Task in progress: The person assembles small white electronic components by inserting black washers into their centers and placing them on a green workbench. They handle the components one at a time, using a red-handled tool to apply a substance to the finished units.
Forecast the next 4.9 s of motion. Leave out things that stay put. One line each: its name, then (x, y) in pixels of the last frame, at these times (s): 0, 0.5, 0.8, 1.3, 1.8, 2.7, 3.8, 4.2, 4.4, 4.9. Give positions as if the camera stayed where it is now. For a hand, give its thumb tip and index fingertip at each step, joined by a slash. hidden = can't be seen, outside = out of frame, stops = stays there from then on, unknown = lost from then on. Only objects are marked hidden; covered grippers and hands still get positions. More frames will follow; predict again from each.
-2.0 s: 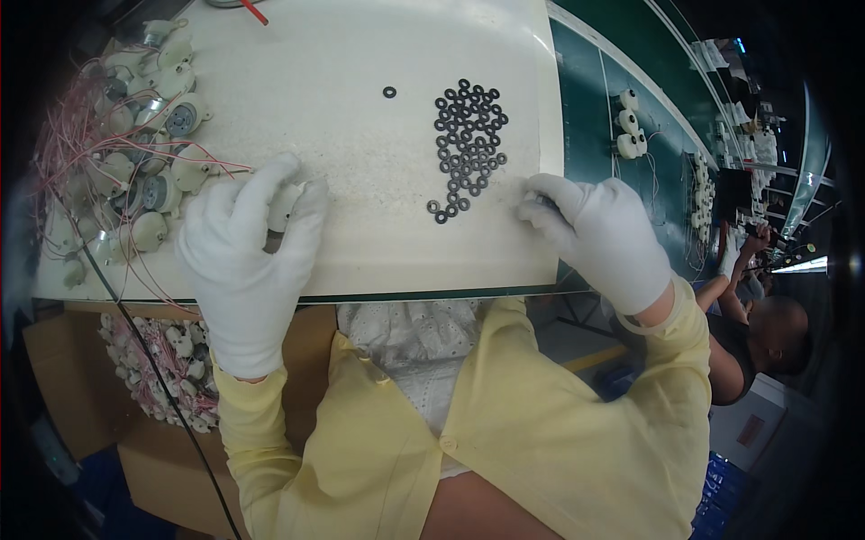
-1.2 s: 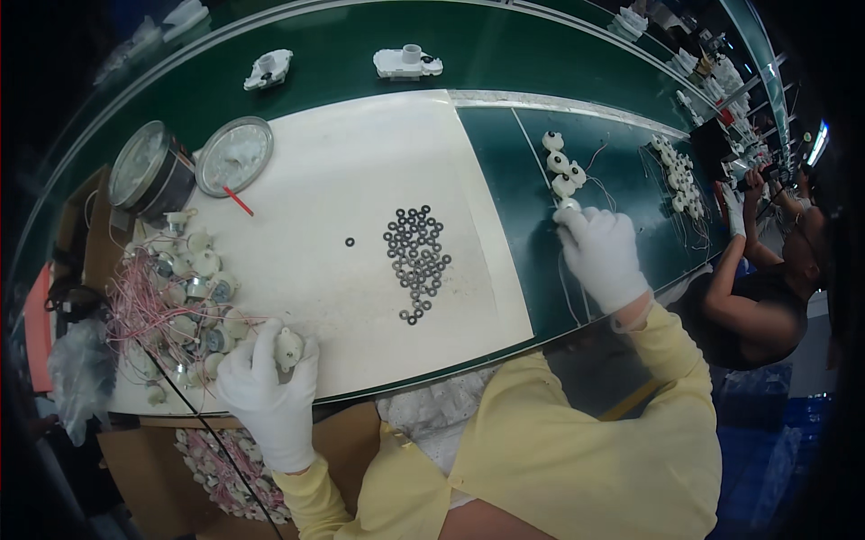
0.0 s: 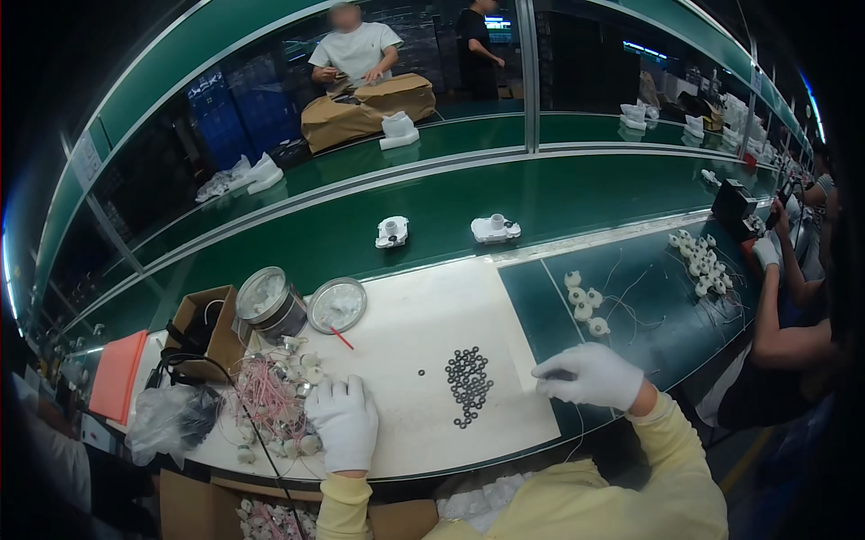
white round component with wire: (547, 379) (536, 369) (538, 369) (541, 363) (524, 367) (511, 387) (533, 381) (586, 326) stops
white round component with wire: hidden (329, 401) (336, 416) (375, 437) (385, 445) (381, 448) stops
left hand: (364, 393)/(354, 381) (363, 411)/(347, 396) (354, 429)/(345, 413) (383, 445)/(370, 419) (395, 436)/(382, 434) (388, 442)/(378, 433) stops
right hand: (545, 385)/(540, 377) (534, 373)/(537, 358) (533, 372)/(542, 361) (535, 366)/(540, 351) (518, 359)/(511, 362) (511, 398)/(512, 381) (534, 381)/(532, 372) (590, 343)/(582, 336) (600, 338)/(594, 327) (613, 290)/(599, 283)

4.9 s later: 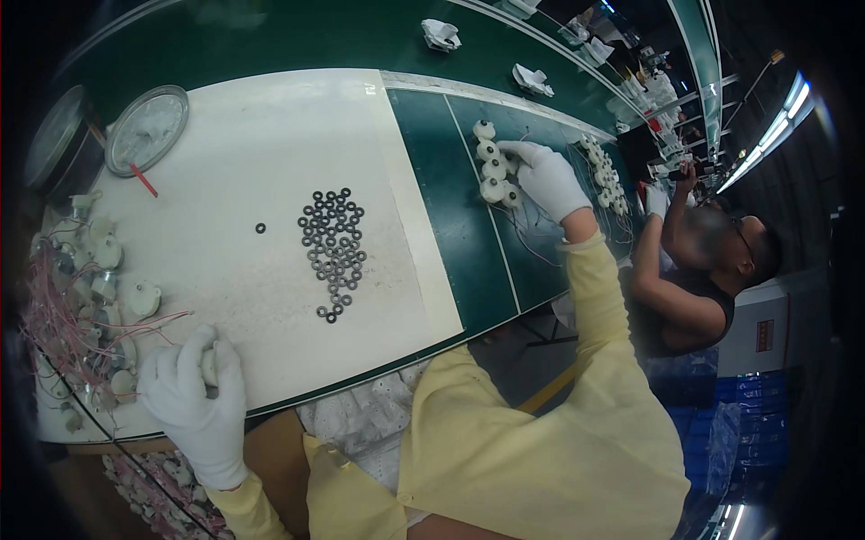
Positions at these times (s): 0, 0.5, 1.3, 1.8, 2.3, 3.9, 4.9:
white round component with wire: (211, 364) (210, 366) (210, 365) (209, 367) (210, 366) (460, 295) (573, 257)
white round component with wire: (484, 131) (483, 131) (496, 126) (511, 156) stops
pile of white components with pink wires: (78, 310) (78, 310) (78, 310) (78, 310) (78, 310) (78, 310) (109, 324)
left hand: (218, 347)/(204, 335) (212, 346)/(202, 335) (210, 345)/(202, 333) (216, 346)/(204, 335) (210, 345)/(202, 334) (396, 402)/(331, 306) (123, 256)/(100, 217)
right hand: (520, 161)/(503, 147) (492, 126)/(486, 108) (490, 133)/(486, 115) (519, 167)/(505, 150) (542, 174)/(515, 165) (484, 299)/(381, 222) (590, 279)/(545, 251)

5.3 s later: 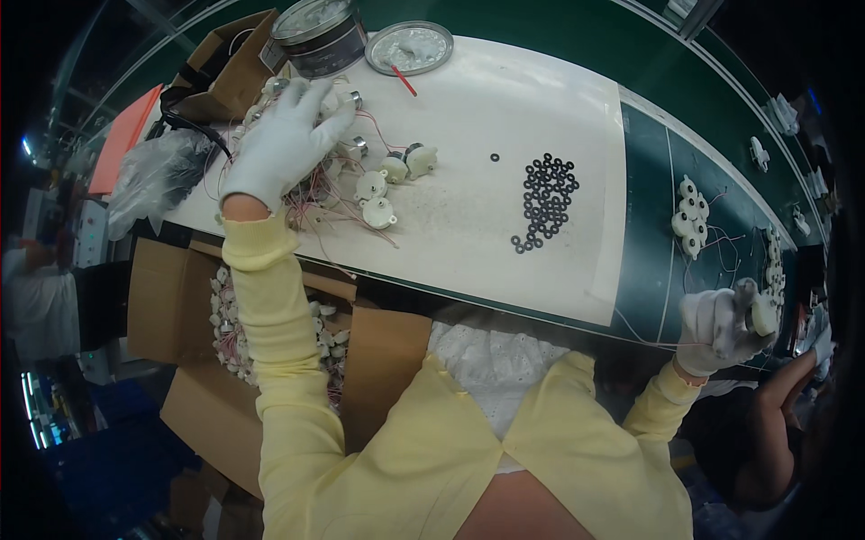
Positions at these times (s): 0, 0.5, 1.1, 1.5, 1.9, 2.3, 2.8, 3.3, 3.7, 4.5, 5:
white round component with wire: (762, 315) (723, 327) (713, 329) (728, 318) (721, 308) (721, 300) (705, 307) (709, 320) (650, 298) (560, 261) (537, 251)
pile of white components with pink wires: (322, 162) (301, 159) (301, 159) (301, 159) (301, 159) (302, 165) (323, 154) (319, 159) stops
left hand: (339, 120)/(316, 87) (251, 57)/(227, 40) (321, 186)/(285, 130) (277, 233)/(239, 202) (289, 283)/(271, 257) (233, 194)/(202, 184) (305, 161)/(272, 137) (312, 292)/(311, 312) (395, 235)/(400, 211) (397, 218)/(396, 177) (384, 233)/(402, 184)
right hand: (770, 339)/(739, 271) (728, 347)/(698, 297) (721, 353)/(673, 290) (735, 345)/(700, 276) (726, 332)/(695, 270) (731, 322)/(696, 261) (730, 296)/(682, 254) (733, 309)/(697, 269) (664, 291)/(644, 261) (578, 269)/(572, 245) (559, 272)/(556, 245)

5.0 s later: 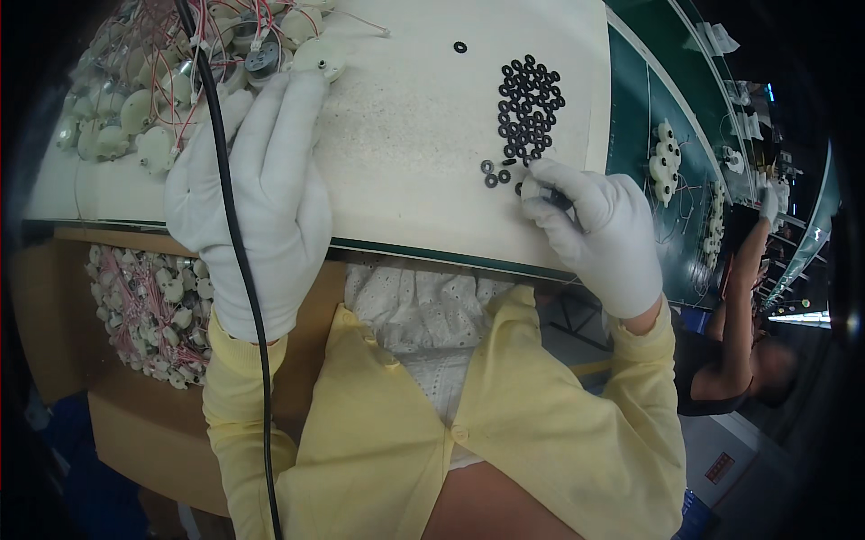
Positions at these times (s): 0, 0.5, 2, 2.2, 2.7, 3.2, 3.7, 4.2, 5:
white round component with wire: (538, 193) (558, 230) (661, 193) stops
white round component with wire: hidden hidden (374, 203) (475, 273) (479, 253) (453, 277) (434, 295) (641, 325) (580, 219)
left hand: (283, 158)/(316, 78) (349, 168)/(388, 100) (414, 235)/(368, 113) (507, 310)/(512, 178) (448, 202)/(491, 152) (605, 330)/(667, 358) outside (335, 40)/(366, 12) (339, 76)/(356, 39)
right hand: (532, 207)/(537, 175) (548, 232)/(559, 210) (601, 236)/(641, 201) (459, 303)/(473, 243) (423, 310)/(457, 164) (412, 325)/(391, 226) (413, 332)/(364, 247) (683, 329)/(632, 223) (547, 219)/(587, 233)

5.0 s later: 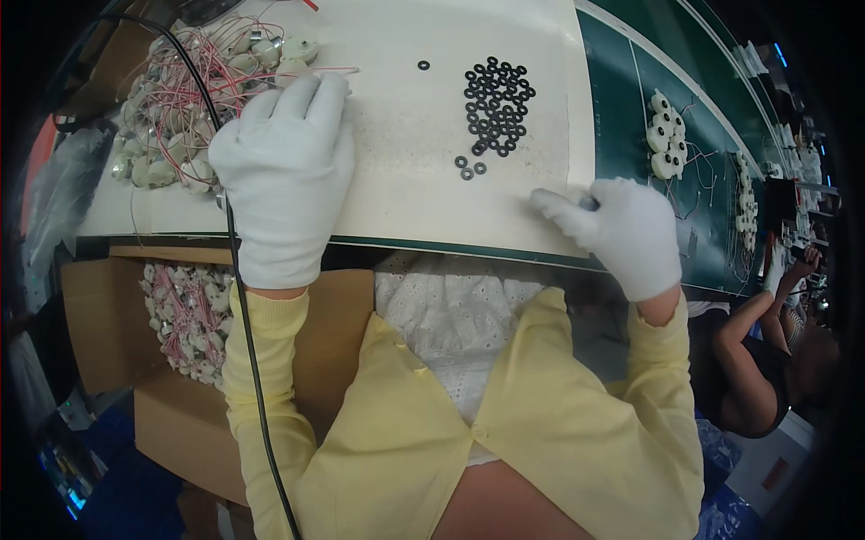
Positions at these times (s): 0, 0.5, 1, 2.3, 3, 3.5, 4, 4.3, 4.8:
white round component with wire: (581, 205) (565, 178) (510, 179) (504, 165) (532, 184) (612, 172) (649, 155) stops
white round component with wire: hidden hidden hidden hidden (380, 173) (369, 176) (370, 166) (374, 180) (794, 302)
black washer: (480, 167) (480, 167) (479, 170) hidden hidden (619, 161) stops
left hand: (330, 109)/(334, 78) (360, 133)/(364, 97) (386, 170)/(391, 132) (399, 181)/(389, 132) (392, 176)/(387, 131) (376, 176)/(379, 131) (372, 174)/(379, 124) (393, 192)/(375, 114) (360, 129)/(357, 66)
right hand: (546, 210)/(593, 220) (542, 183)/(550, 142) (505, 186)/(496, 167) (541, 176)/(499, 159) (558, 184)/(527, 165) (637, 246)/(623, 218) (637, 171)/(643, 150) (515, 212)/(531, 147) (748, 343)/(772, 238)

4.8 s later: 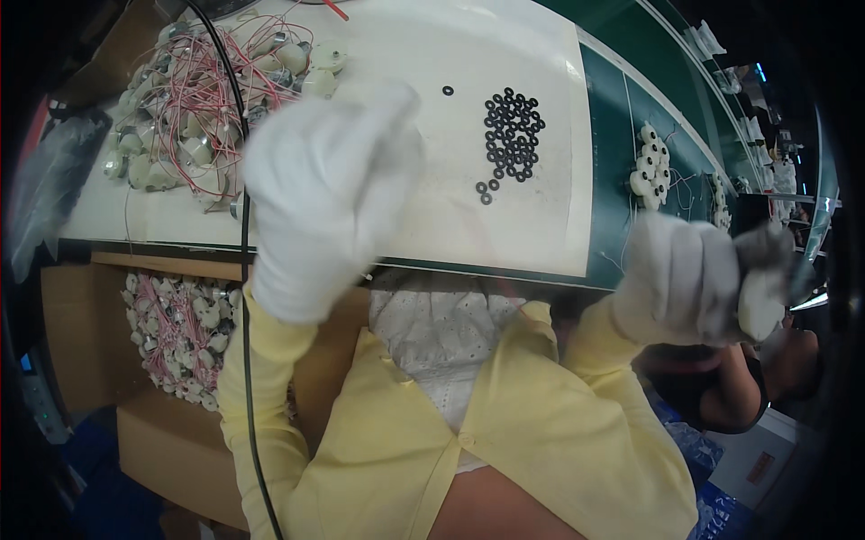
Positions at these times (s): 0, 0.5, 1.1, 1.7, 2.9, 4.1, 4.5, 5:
white round component with wire: (761, 302) (539, 217) (518, 202) (497, 194) (568, 216) (632, 200) stops
white round component with wire: hidden hidden hidden (404, 167) (376, 166) (697, 314) (545, 232) (525, 220)
left hand: (394, 151)/(402, 90) (382, 90)/(379, 71) (403, 150)/(407, 115) (389, 165)/(395, 115) (370, 168)/(383, 119) (363, 146)/(377, 97) (356, 151)/(370, 111) (365, 166)/(379, 133)
right hand: (727, 335)/(744, 259) (535, 222)/(523, 196) (527, 205)/(514, 175) (506, 210)/(500, 177) (559, 217)/(572, 201) (722, 289)/(676, 286) (552, 226)/(536, 206) (527, 207)/(518, 196)

